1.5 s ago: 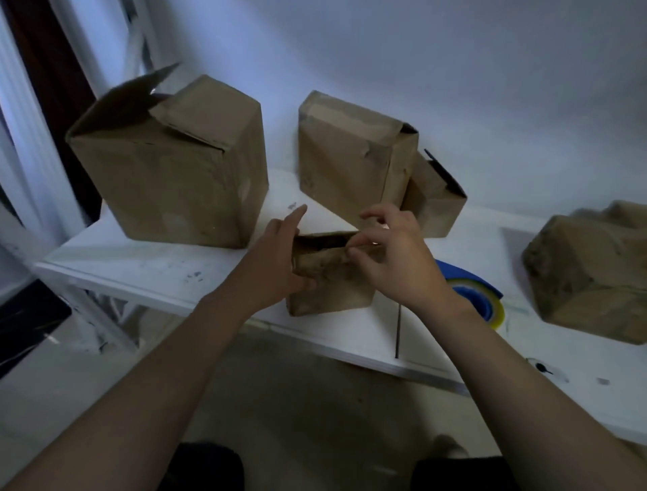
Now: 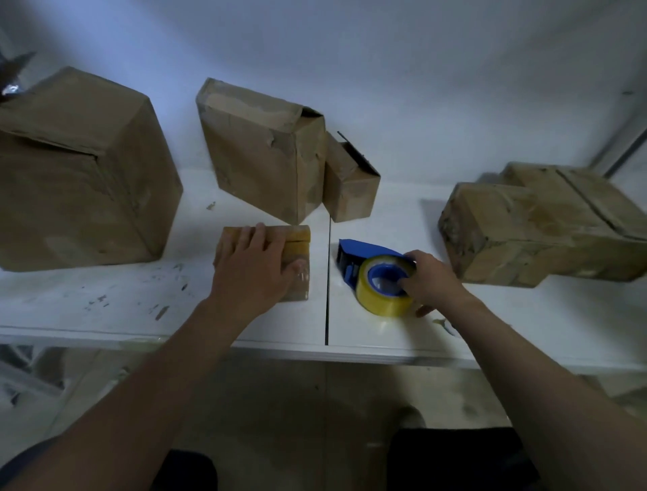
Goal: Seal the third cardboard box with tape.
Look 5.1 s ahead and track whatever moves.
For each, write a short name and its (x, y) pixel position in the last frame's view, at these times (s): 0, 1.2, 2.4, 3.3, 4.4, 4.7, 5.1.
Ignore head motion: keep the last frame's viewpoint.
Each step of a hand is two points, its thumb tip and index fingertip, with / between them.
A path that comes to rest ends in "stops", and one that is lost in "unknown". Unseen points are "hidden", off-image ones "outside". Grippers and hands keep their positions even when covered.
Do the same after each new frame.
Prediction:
blue tape dispenser with yellowish tape roll: (378, 276) (326, 187) (286, 201) (268, 216) (260, 220) stops
left hand: (302, 254)/(281, 230) (243, 181)/(260, 199) (229, 210)/(230, 220) (200, 231)/(201, 247) (212, 247)/(217, 259) (216, 247)/(219, 258) (210, 254)/(216, 232)
right hand: (403, 280)/(402, 261) (351, 202)/(361, 158) (325, 215)/(318, 165) (308, 216)/(284, 173) (302, 216)/(279, 174) (307, 217)/(279, 176) (315, 221)/(281, 181)

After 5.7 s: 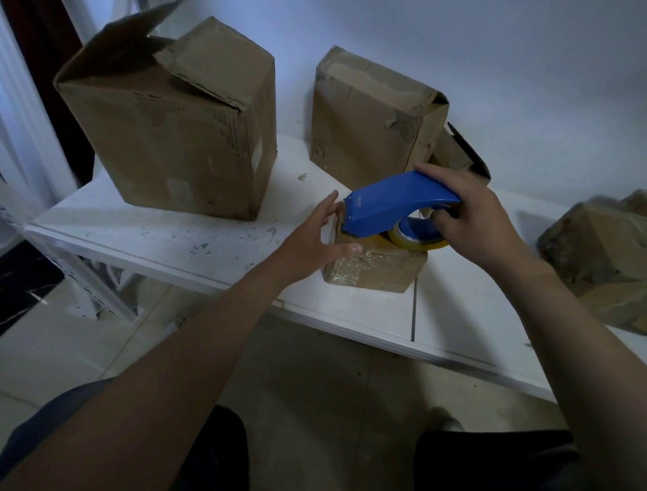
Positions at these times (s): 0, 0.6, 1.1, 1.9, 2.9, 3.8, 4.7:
small taped cardboard box: (374, 258) (375, 258) (373, 257) (361, 245) (366, 245) (340, 238) (326, 231)
blue tape dispenser with yellowish tape roll: (404, 209) (410, 209) (420, 209) (438, 215) (440, 216) (444, 235) (440, 228)
left hand: (360, 248)/(335, 195) (358, 247)/(346, 217) (356, 247)/(344, 220) (341, 235)/(333, 209) (364, 259)/(351, 207) (348, 242)/(324, 206) (374, 249)/(350, 207)
right hand: (441, 216)/(418, 167) (444, 215)/(422, 165) (450, 214)/(430, 164) (465, 227)/(453, 176) (466, 227)/(454, 176) (467, 248)/(459, 200) (464, 243)/(455, 193)

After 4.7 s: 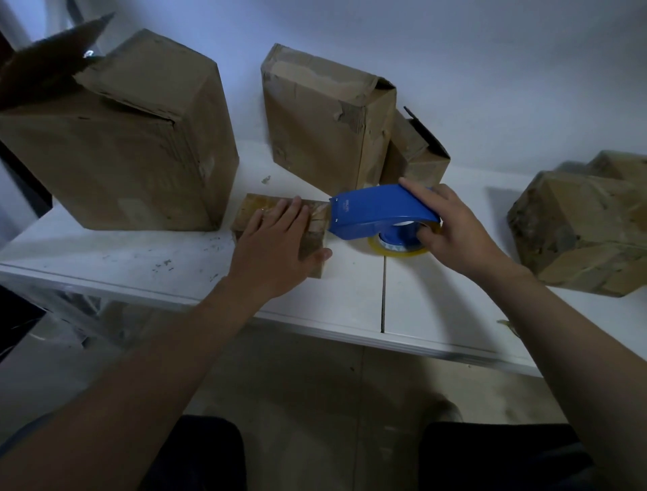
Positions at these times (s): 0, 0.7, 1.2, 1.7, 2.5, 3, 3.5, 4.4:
small taped cardboard box: (283, 233) (283, 233) (284, 233) (283, 233) (283, 233) (292, 234) (306, 241) (305, 242)
blue tape dispenser with yellowish tape roll: (388, 217) (406, 222) (403, 225) (392, 232) (416, 249) (411, 252) (417, 250) (417, 250)
left hand: (328, 246)/(305, 206) (323, 246)/(304, 203) (320, 240)/(305, 203) (320, 234)/(307, 202) (326, 245)/(308, 203) (320, 252)/(320, 213) (287, 259)/(311, 232) (303, 257)/(305, 242)
right hand: (421, 228)/(405, 178) (439, 231)/(425, 184) (438, 232)/(419, 185) (420, 221)/(389, 191) (444, 257)/(439, 245) (421, 257)/(437, 235) (320, 230)/(307, 212) (306, 248)/(298, 223)

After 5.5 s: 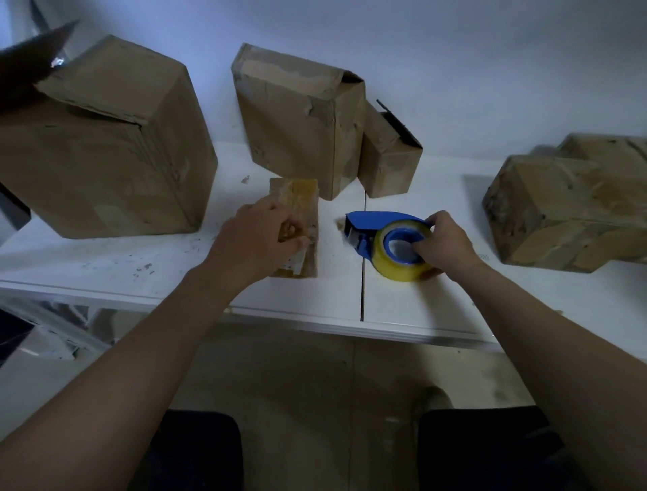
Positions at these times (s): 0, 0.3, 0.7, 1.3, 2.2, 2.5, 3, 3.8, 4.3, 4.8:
blue tape dispenser with yellowish tape roll: (393, 243) (412, 211) (405, 181) (380, 187) (354, 215) (344, 223) (390, 225) (375, 229) (365, 233) (363, 232)
left hand: (310, 236)/(300, 226) (304, 201)/(301, 199) (305, 171)/(334, 207) (304, 165)/(328, 187) (290, 228)/(286, 231) (278, 220)/(281, 231) (257, 221)/(260, 231) (255, 224)/(260, 231) (254, 228)/(265, 241) (256, 223)/(250, 228)
right hand: (411, 246)/(426, 227) (432, 226)/(428, 183) (428, 204)/(432, 137) (407, 205)/(405, 142) (393, 226)/(372, 172) (380, 238)/(357, 183) (418, 237)/(400, 192) (403, 241)/(386, 199) (394, 249)/(375, 207) (393, 248)/(374, 205)

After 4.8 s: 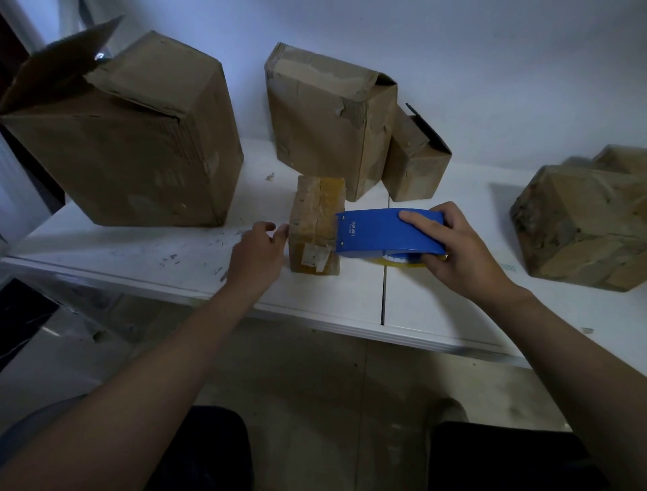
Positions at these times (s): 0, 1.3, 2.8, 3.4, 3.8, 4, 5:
blue tape dispenser with yellowish tape roll: (393, 235) (412, 231) (431, 230) (413, 245) stops
left hand: (282, 220)/(275, 225) (323, 209)/(313, 187) (321, 209)/(315, 187) (318, 209)/(296, 181) (317, 208)/(316, 223) (308, 210)/(311, 217) (315, 219)/(316, 204)
right hand: (419, 253)/(403, 209) (435, 248)/(425, 206) (455, 245)/(447, 220) (389, 219)/(402, 203) (321, 208)/(338, 208) (322, 210)/(330, 210) (340, 226)/(331, 215)

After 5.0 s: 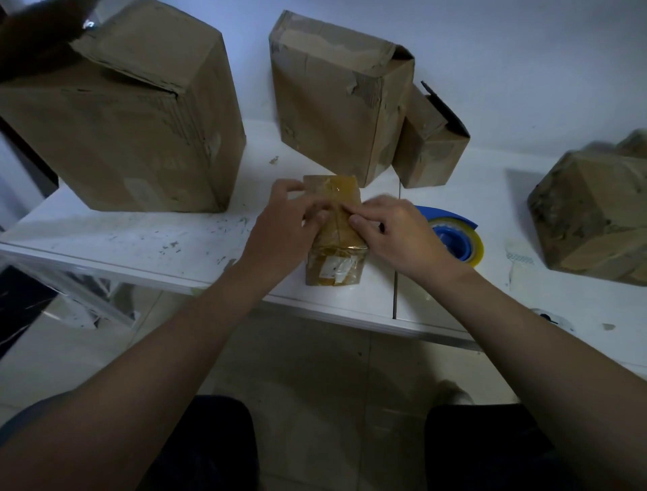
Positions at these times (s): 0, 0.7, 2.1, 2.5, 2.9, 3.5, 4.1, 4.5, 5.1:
left hand: (325, 207)/(327, 190) (339, 248)/(335, 204) (318, 250)/(324, 220) (299, 231)/(314, 205) (343, 236)/(331, 215) (356, 233)/(329, 212) (343, 254)/(329, 218) (306, 244)/(324, 208) (346, 236)/(337, 206)
right hand: (353, 214)/(342, 202) (341, 242)/(337, 208) (346, 250)/(336, 214) (357, 220)/(334, 209) (348, 225)/(334, 208) (341, 236)/(334, 208) (342, 252)/(332, 210) (328, 236)/(327, 208) (370, 211)/(353, 182)

